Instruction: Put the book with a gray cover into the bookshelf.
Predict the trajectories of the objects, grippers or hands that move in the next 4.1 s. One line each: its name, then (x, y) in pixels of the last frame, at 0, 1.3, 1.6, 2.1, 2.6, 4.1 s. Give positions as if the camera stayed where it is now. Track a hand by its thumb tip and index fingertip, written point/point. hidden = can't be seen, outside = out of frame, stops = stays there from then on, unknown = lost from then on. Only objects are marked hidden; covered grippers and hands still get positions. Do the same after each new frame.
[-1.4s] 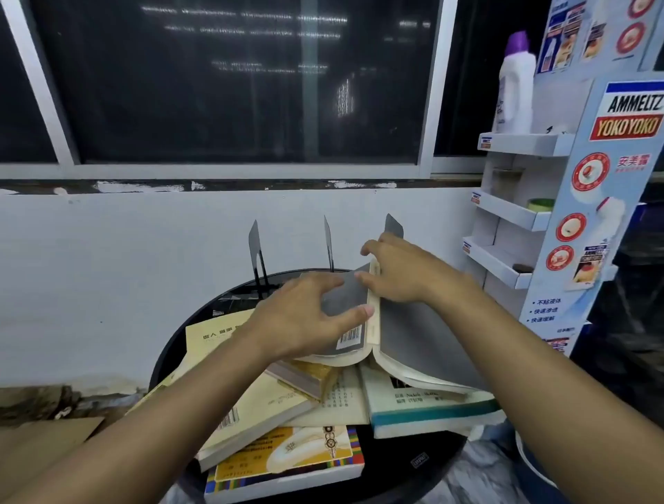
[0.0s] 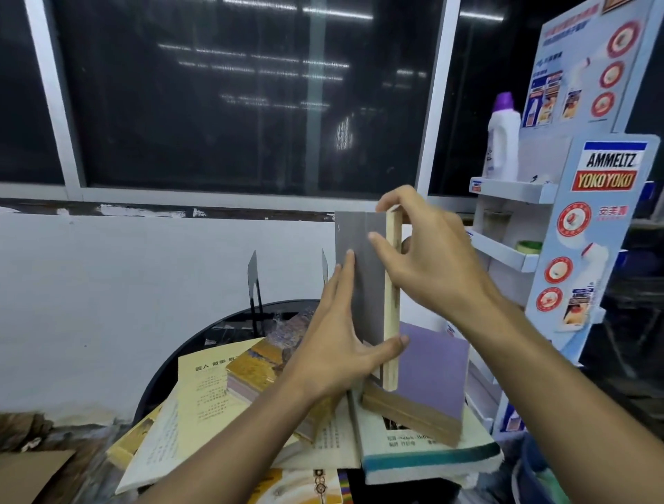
gray-covered book: (370, 296) (278, 243) (269, 262) (270, 287) (265, 292) (263, 291)
left hand: (415, 335)/(351, 244) (258, 286)/(249, 253) (252, 289)/(253, 257) (254, 290)/(255, 254) (255, 296)/(254, 254) (266, 307)/(261, 261)
right hand: (372, 232)/(380, 210) (284, 204)/(283, 186) (276, 229)/(275, 211) (276, 254)/(276, 237) (260, 267)/(260, 249) (263, 300)/(256, 255)

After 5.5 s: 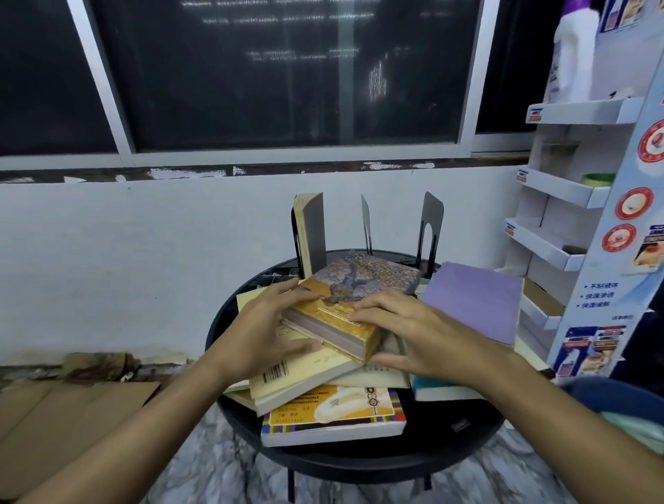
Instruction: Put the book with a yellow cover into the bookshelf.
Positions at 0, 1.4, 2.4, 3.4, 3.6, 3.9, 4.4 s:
thick yellow book with painted cover: (351, 298) (371, 244) (371, 232) (319, 207) (319, 211) (320, 222) (321, 223)
left hand: (322, 345)/(325, 291) (367, 225)/(325, 164) (392, 264)/(351, 198) (314, 236)/(305, 199) stops
right hand: (368, 363)/(348, 315) (385, 199)/(401, 173) (371, 191)/(377, 170) (326, 181)/(333, 157) (325, 189)/(330, 166) (323, 207)/(328, 182) (313, 214)/(324, 194)

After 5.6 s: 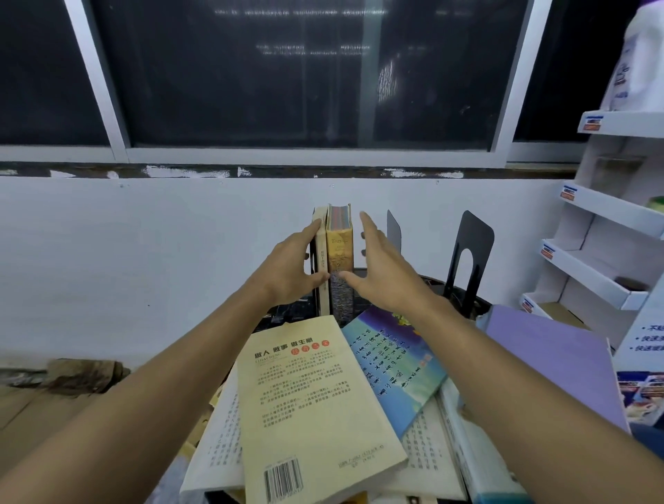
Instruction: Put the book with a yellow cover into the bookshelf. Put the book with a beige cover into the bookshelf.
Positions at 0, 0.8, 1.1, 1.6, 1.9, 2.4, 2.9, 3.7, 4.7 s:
beige paperback book: (311, 407) (319, 397) (319, 400) (318, 399) (316, 400) (331, 376) (409, 272) (374, 230) (367, 263)
left hand: (328, 276)/(317, 217) (308, 400)/(289, 345) (323, 411)/(294, 345) (329, 419)/(294, 342) (330, 426)/(291, 339) (362, 412)/(318, 292) (365, 256)/(345, 192) (346, 265)/(343, 216) (343, 264)/(336, 216)
right hand: (340, 271)/(357, 210) (318, 373)/(326, 323) (311, 365)/(319, 318) (302, 364)/(309, 304) (312, 366)/(318, 308) (333, 328)/(338, 265) (405, 222)/(421, 158) (372, 200)/(383, 161) (366, 246)/(378, 222)

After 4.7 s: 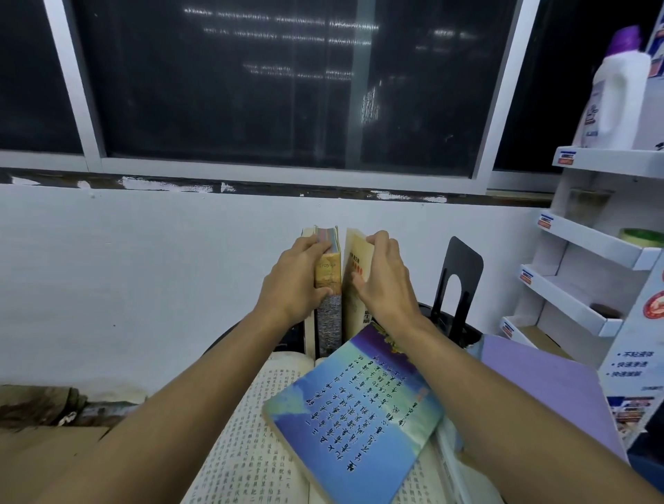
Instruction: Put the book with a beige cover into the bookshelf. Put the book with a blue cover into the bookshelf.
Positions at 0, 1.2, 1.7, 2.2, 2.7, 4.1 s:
beige paperback book: (356, 288) (353, 296) (366, 297) stops
blue paperback book: (355, 412) (355, 412) (355, 412) (355, 412) (358, 406) (342, 370)
left hand: (332, 289)/(325, 238) (333, 291)/(329, 240) (334, 293)/(330, 240) (347, 371)/(341, 313) outside/(345, 403) (395, 439)/(367, 345)
right hand: (355, 271)/(368, 247) (347, 305)/(342, 251) (350, 309)/(357, 241) (392, 432)/(371, 362) outside/(383, 381) (383, 328)/(393, 310)

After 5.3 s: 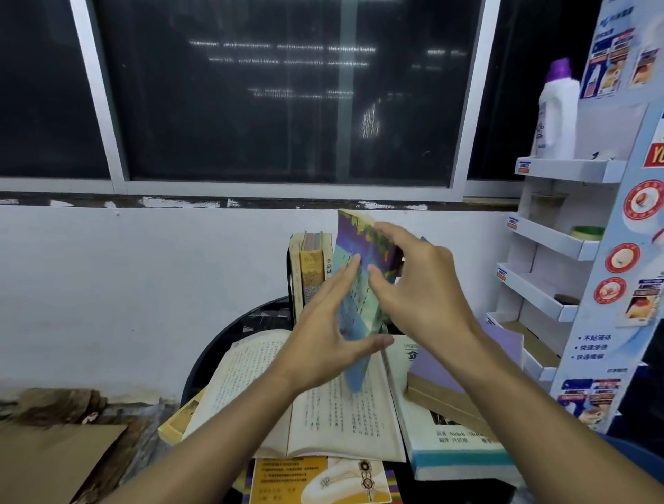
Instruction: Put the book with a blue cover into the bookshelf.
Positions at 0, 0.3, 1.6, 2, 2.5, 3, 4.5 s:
blue paperback book: (362, 293) (364, 254) (352, 226) (344, 192) (347, 203) (351, 206) (341, 282)
left hand: (396, 338)/(359, 251) (353, 286)/(333, 229) (330, 277)/(328, 245) stops
right hand: (372, 264)/(370, 219) (377, 218)/(376, 179) (368, 203)/(356, 170) (351, 162)/(354, 136) (351, 179)/(361, 153) (352, 182)/(365, 156) (343, 275)/(337, 241)

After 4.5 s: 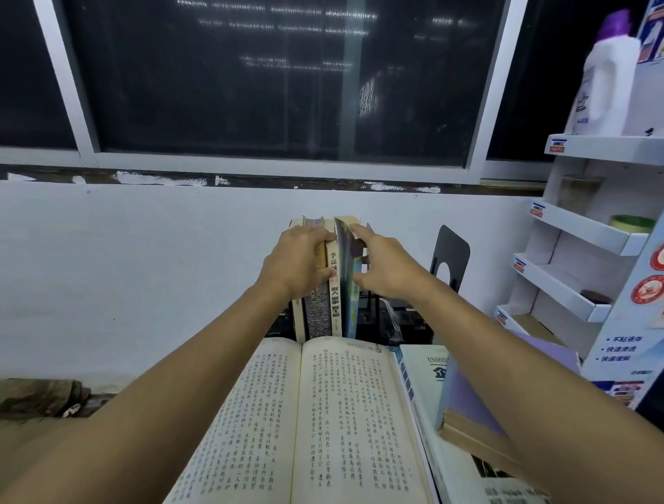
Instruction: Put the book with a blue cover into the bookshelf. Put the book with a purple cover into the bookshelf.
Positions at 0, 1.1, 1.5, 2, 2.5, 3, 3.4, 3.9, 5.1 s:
thick purple book: (498, 400) (498, 400) (498, 400) (498, 400) (498, 400) (512, 391) (516, 380) (497, 335) (612, 394)
left hand: (335, 272)/(331, 233) (336, 272)/(334, 234) (335, 273)/(332, 236) (338, 279)/(332, 234) (477, 351)/(465, 306) (508, 367)/(488, 334) (495, 355)/(491, 319) (456, 323)/(433, 259) (597, 426)/(557, 323)
right hand: (354, 272)/(347, 229) (344, 269)/(336, 229) (342, 275)/(344, 230) (353, 296)/(359, 252) (510, 357)/(503, 326) (539, 375)/(547, 341) (532, 363)/(556, 313) (500, 332)/(535, 246) (574, 362)/(603, 288)

